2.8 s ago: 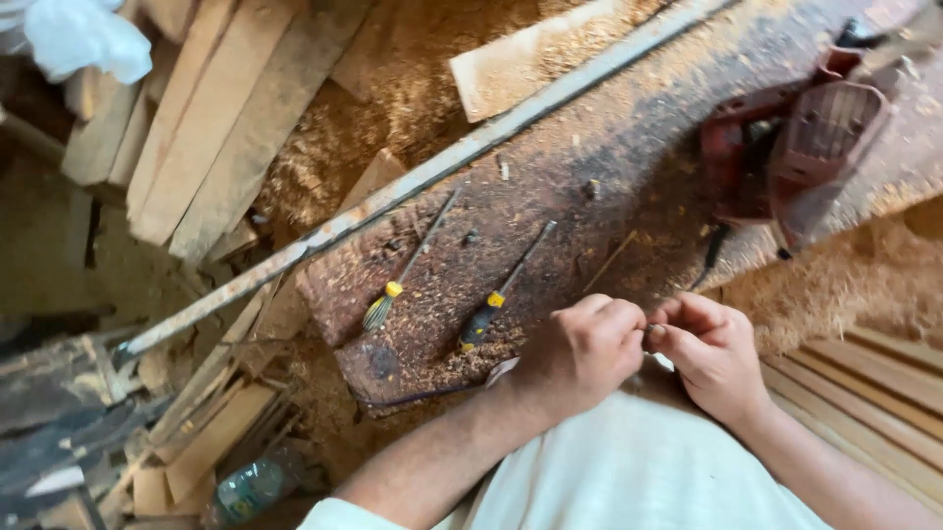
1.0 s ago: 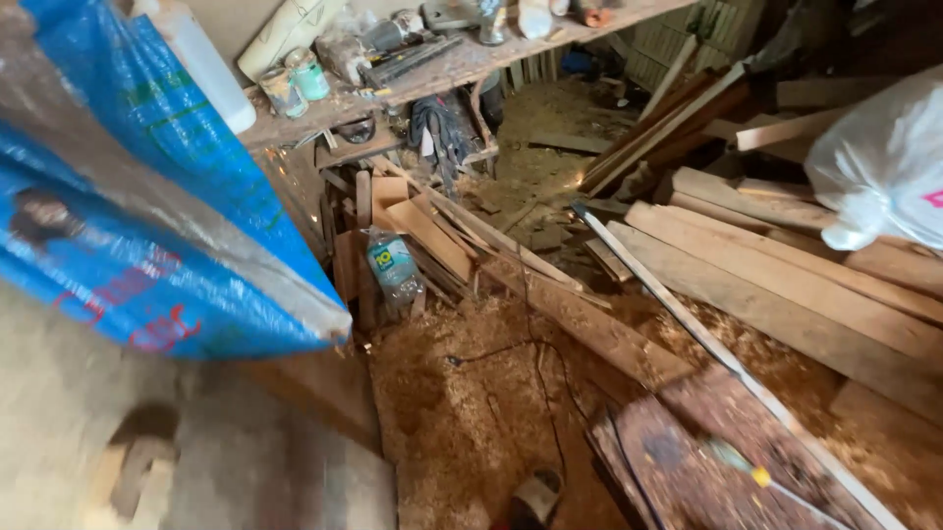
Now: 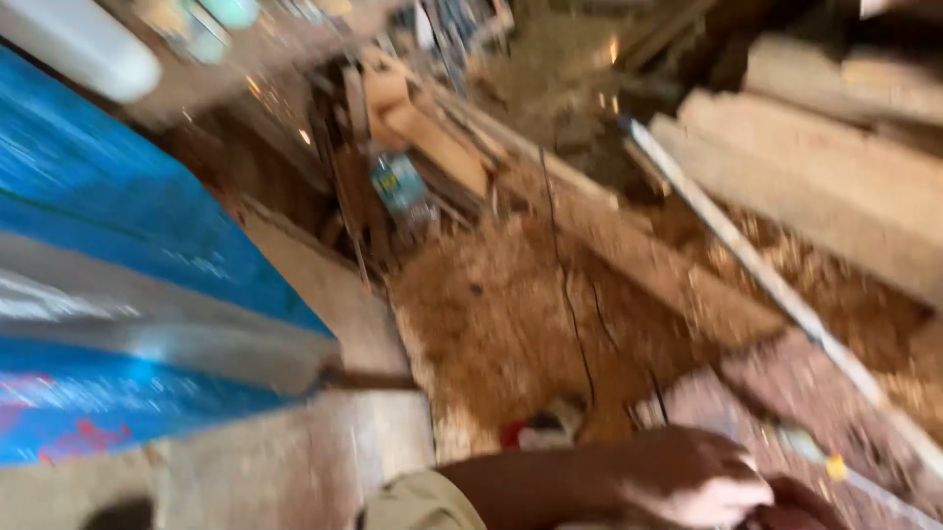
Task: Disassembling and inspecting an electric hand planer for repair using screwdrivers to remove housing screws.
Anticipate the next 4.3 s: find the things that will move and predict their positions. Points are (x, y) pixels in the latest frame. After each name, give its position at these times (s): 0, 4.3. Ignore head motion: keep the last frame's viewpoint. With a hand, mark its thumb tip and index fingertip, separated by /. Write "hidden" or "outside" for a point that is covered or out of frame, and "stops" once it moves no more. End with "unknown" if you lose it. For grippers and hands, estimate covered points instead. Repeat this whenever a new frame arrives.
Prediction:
left hand: (751, 524)/(754, 513) outside
right hand: (685, 497)/(668, 481) outside

